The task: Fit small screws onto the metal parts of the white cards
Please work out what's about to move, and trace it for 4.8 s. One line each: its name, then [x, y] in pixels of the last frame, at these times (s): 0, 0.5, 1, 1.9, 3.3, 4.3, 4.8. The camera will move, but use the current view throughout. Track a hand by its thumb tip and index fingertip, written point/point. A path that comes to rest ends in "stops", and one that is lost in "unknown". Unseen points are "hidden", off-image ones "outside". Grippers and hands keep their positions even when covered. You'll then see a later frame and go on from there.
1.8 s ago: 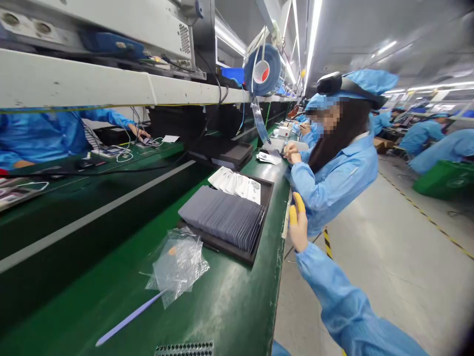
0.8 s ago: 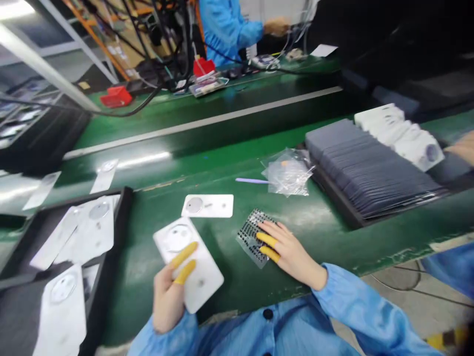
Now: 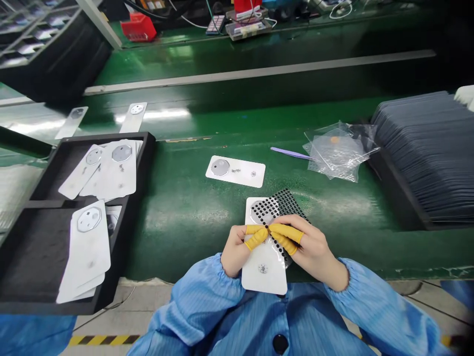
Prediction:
white card with round metal plate: [264, 245] [262, 240] [260, 236] [230, 236] [253, 233] [257, 236] [250, 244]
clear sheet of small black dots: [281, 222] [279, 207] [277, 204] [277, 211] [281, 204] stops
left hand: [274, 234]/[275, 236] [271, 228]/[275, 229] [270, 228]/[272, 225] [237, 234]/[209, 206] [263, 248]/[249, 212] [261, 239]/[249, 211] [255, 239]/[252, 234]
right hand: [278, 238]/[270, 229] [279, 239]/[267, 226] [272, 235]/[265, 221] [275, 215]/[271, 215] [268, 256]/[255, 227] [273, 246]/[283, 214] [267, 255]/[266, 233]

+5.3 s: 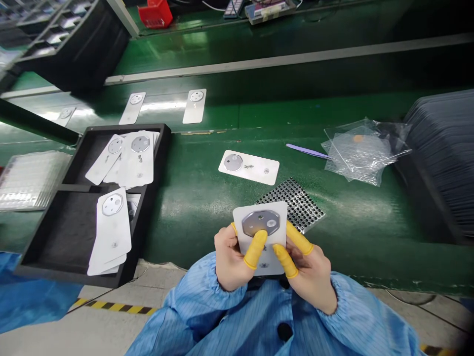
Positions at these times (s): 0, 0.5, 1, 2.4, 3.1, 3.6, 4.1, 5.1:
white card with round metal plate: [262, 238] [225, 222] [268, 251] [269, 236] [269, 237] [267, 243] [265, 240] hidden
clear sheet of small black dots: [295, 206] [288, 209] [290, 208] [285, 205] [285, 205] [285, 205] [285, 205] [293, 211]
left hand: [268, 237]/[264, 235] [223, 211]/[208, 192] [279, 228]/[279, 225] [274, 247]/[276, 234] [275, 246]/[274, 238] [266, 226]/[272, 225] [264, 226]/[271, 229] unknown
right hand: [277, 250]/[274, 231] [281, 242]/[284, 213] [293, 239]/[287, 226] [286, 244]/[274, 230] [282, 244]/[269, 218] [286, 232]/[293, 210] [284, 231]/[293, 210] [293, 227]/[288, 214]

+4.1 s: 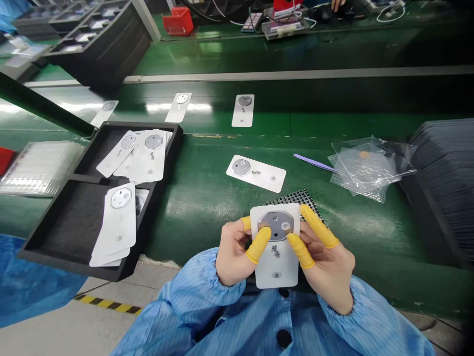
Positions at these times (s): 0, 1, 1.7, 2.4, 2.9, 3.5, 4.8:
white card with round metal plate: [276, 245] hidden [193, 173] stops
clear sheet of small black dots: [298, 210] [298, 220] [302, 228] [284, 225] [307, 221] [324, 220] [324, 220]
white card with round metal plate: [243, 110] [243, 110] [243, 110] [274, 96] [270, 101] [394, 220] [333, 209]
right hand: [290, 239]/[301, 218] [297, 236]/[293, 223] [292, 242]/[286, 229] [305, 227]/[298, 219] [330, 224]/[332, 213] [324, 225]/[334, 211] [299, 240]/[307, 207]

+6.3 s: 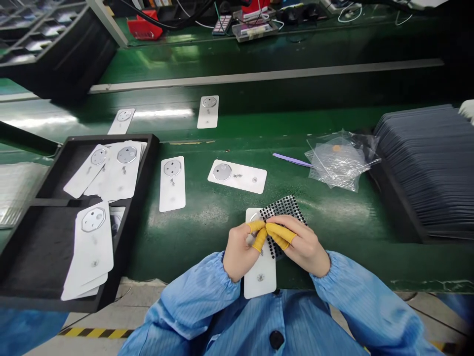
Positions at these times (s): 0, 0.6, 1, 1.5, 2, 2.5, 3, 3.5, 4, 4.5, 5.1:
clear sheet of small black dots: [284, 223] [286, 225] [284, 228] [272, 226] [272, 226] [272, 226] [281, 229] [283, 224] [284, 238] stops
white card with round metal plate: [259, 253] [258, 251] [258, 250] [238, 243] [259, 245] [256, 245] [198, 210] [164, 189] stops
left hand: [266, 233]/[272, 227] [262, 230]/[267, 230] [261, 229]/[267, 226] [238, 235]/[225, 204] [262, 253]/[264, 227] [264, 248]/[264, 226] unknown
right hand: [276, 237]/[268, 228] [271, 231]/[265, 221] [272, 224]/[264, 217] [278, 228]/[271, 228] [270, 249]/[261, 237] [264, 255]/[255, 227] [282, 236]/[280, 215] [286, 241]/[278, 224] [284, 241]/[273, 240] [276, 232]/[274, 227] [279, 232]/[275, 228]

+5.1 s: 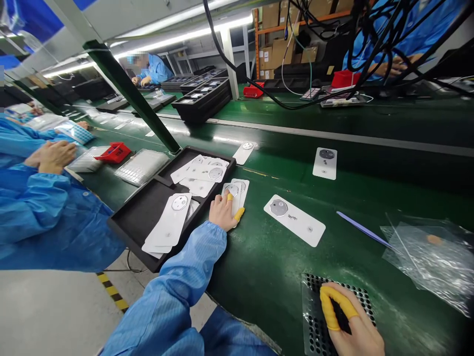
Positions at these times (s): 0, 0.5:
clear sheet of small black dots: [339, 318] [353, 334]
left hand: [243, 209]/[233, 197] [324, 178]/[315, 164]
right hand: [329, 304]/[326, 297] [353, 310]/[349, 300]

